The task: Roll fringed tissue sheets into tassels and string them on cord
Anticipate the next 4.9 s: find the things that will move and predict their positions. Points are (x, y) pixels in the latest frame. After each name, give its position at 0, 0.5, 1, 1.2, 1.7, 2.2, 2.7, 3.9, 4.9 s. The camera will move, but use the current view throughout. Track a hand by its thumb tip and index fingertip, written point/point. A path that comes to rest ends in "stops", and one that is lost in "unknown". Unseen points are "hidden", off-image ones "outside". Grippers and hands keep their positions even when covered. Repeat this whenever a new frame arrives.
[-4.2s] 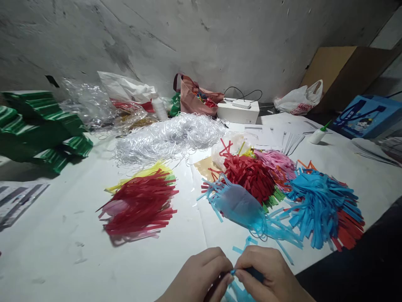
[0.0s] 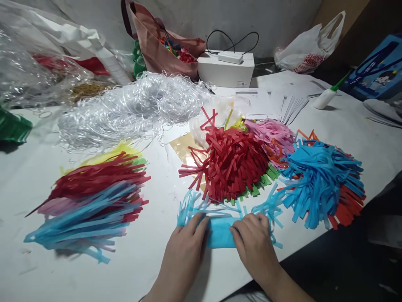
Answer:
light blue fringed tissue sheet: (221, 232) (221, 227) (223, 228) (222, 226) (223, 238) (221, 240) (222, 237) (222, 248) (221, 246)
left hand: (201, 228)/(208, 222) (199, 224)/(210, 212) (202, 221)/(212, 213) (202, 221)/(212, 215) (215, 255)/(221, 256) (202, 242)/(203, 252) (202, 236)/(200, 247) (212, 258)/(219, 257) (201, 246)/(208, 250)
right hand: (234, 225)/(233, 235) (235, 221)/(236, 230) (238, 219)/(238, 224) (229, 236)/(226, 236) (230, 258)/(225, 253) (239, 233)/(240, 241) (241, 226)/(240, 227) (232, 254)/(230, 256) (239, 238)/(232, 239)

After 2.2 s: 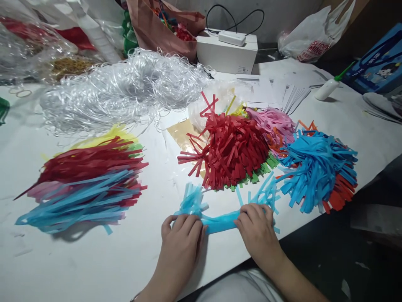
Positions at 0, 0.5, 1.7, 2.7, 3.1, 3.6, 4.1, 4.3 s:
light blue fringed tissue sheet: (221, 223) (222, 221) (222, 230) (220, 228) (216, 229) (216, 231) (225, 229) (226, 229)
left hand: (202, 224)/(203, 233) (202, 219)/(200, 230) (212, 239)/(218, 238) (202, 228)/(208, 232) (208, 231)/(214, 235) (208, 231)/(213, 235) (206, 228)/(211, 234) (208, 225)/(209, 231)
right hand: (238, 217)/(239, 224) (240, 210)/(239, 211) (231, 235)/(229, 237) (238, 221)/(232, 222) (222, 229)/(220, 230) (229, 234)/(222, 234) (245, 228)/(241, 232) (245, 224)/(243, 231)

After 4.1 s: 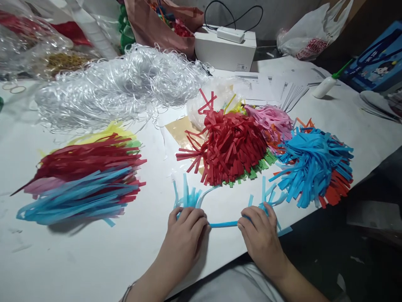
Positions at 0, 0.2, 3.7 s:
light blue fringed tissue sheet: (223, 224) (224, 223) (241, 184)
left hand: (204, 223)/(209, 228) (206, 220)/(208, 226) (234, 182)/(229, 172)
right hand: (242, 222)/(239, 227) (242, 219)/(241, 226) (256, 186)/(243, 192)

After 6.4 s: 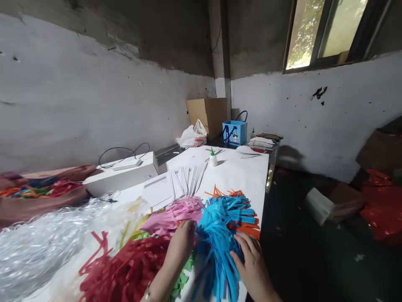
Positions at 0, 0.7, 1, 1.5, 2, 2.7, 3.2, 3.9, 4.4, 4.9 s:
stack of blue fringed tissue sheets: (220, 235) (177, 233) (156, 232) stops
stack of orange fringed tissue sheets: (249, 225) (249, 225) (230, 226) (230, 226) (230, 225) (233, 229) (233, 229) (239, 229) (230, 217) (232, 223)
right hand: (234, 249)/(234, 237) (248, 248)/(242, 240) (219, 244)/(212, 224) (220, 222)/(221, 224) (228, 220)/(228, 223) (223, 218)/(214, 221) (227, 219)/(225, 224) (183, 226)/(177, 227) (168, 212)/(171, 206) unknown

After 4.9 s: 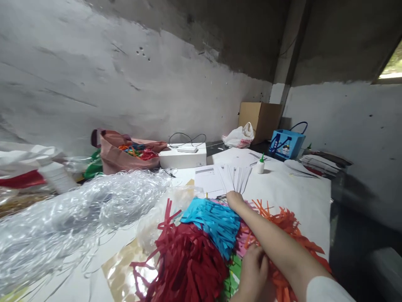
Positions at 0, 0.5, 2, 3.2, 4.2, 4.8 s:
stack of orange fringed tissue sheets: (286, 243) (288, 256) (294, 259) (292, 261) (291, 261) (297, 265)
orange fringed tissue sheet: hidden hidden hidden hidden (289, 194) (335, 203)
left hand: (265, 256)/(275, 256) (266, 248)/(267, 245) (267, 249)/(268, 246) (265, 250)/(257, 232) (259, 244)/(257, 254) (277, 244)/(257, 219)

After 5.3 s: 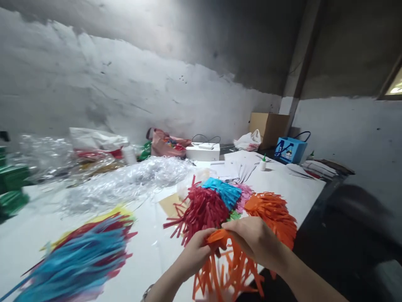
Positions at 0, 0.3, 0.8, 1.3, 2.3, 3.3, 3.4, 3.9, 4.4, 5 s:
orange fringed tissue sheet: (223, 250) (188, 288) (146, 297) (168, 292) (180, 291) (180, 287) (184, 287) (185, 289) (185, 289) (181, 296)
left hand: (218, 241)/(226, 241) (170, 299)/(186, 277) outside/(106, 290) outside outside unknown
right hand: (232, 235)/(222, 231) (203, 262)/(192, 265) (188, 281)/(178, 283) (200, 287)/(191, 276) (241, 250)/(242, 241) (200, 301)/outside (202, 301)/outside (205, 300)/(195, 301) (199, 300)/outside (204, 290)/(194, 297)

